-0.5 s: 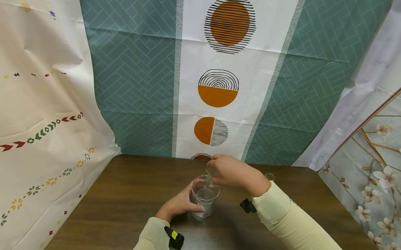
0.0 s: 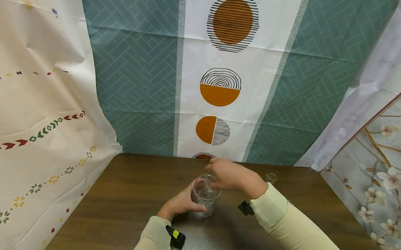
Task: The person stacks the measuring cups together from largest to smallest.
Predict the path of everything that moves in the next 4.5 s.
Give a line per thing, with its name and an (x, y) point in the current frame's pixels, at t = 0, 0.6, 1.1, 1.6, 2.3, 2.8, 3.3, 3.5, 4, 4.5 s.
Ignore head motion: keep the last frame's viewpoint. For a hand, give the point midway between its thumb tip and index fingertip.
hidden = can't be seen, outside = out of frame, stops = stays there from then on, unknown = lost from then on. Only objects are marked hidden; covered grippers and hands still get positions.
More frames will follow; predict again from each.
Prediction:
small clear glass beaker: (210, 183) (206, 188) (204, 190) (204, 191) (204, 192) (204, 194) (204, 196) stops
right hand: (206, 179) (204, 186) (203, 188) (202, 191) (200, 192) stops

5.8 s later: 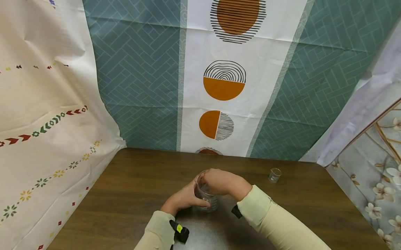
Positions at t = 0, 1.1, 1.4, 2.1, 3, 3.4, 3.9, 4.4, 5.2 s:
right hand: (203, 190) (203, 191) (203, 191) (205, 191) (207, 189) (210, 188) (213, 186) (217, 185) (224, 180)

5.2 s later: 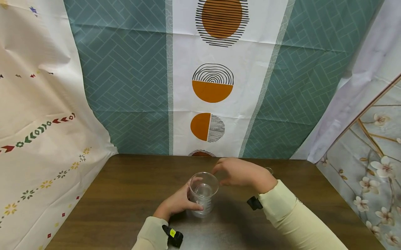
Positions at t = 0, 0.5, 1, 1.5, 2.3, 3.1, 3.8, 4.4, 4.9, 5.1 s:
right hand: (215, 181) (219, 178) (223, 177) (225, 176) (228, 175) (235, 173) (239, 171) (242, 171) (246, 170) (248, 169)

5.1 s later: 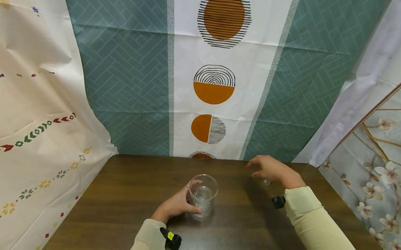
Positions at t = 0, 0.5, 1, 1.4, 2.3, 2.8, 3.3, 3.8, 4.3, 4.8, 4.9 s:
smallest clear glass beaker: (267, 181) (267, 181) (267, 181) (267, 181) (268, 177) (268, 177) (268, 177) (266, 177) (263, 174) (258, 171) (256, 171)
right hand: (249, 172) (254, 171) (258, 172) (261, 173) (266, 175) (265, 175) (265, 175) (263, 173) (259, 171) (254, 168) (253, 168)

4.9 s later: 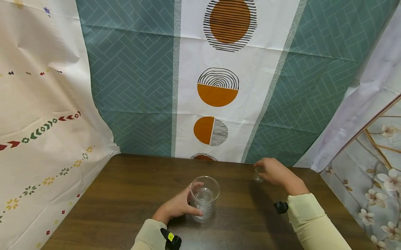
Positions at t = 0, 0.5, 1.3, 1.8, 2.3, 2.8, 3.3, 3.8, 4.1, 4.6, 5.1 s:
smallest clear glass beaker: (259, 174) (253, 174) (242, 173) (236, 173) (229, 175) (222, 178) (213, 183) (209, 188) (206, 191) (204, 193) (203, 195)
right hand: (255, 171) (249, 170) (238, 170) (232, 171) (225, 172) (217, 176) (210, 182) (203, 187) (201, 190) (199, 193) (199, 196)

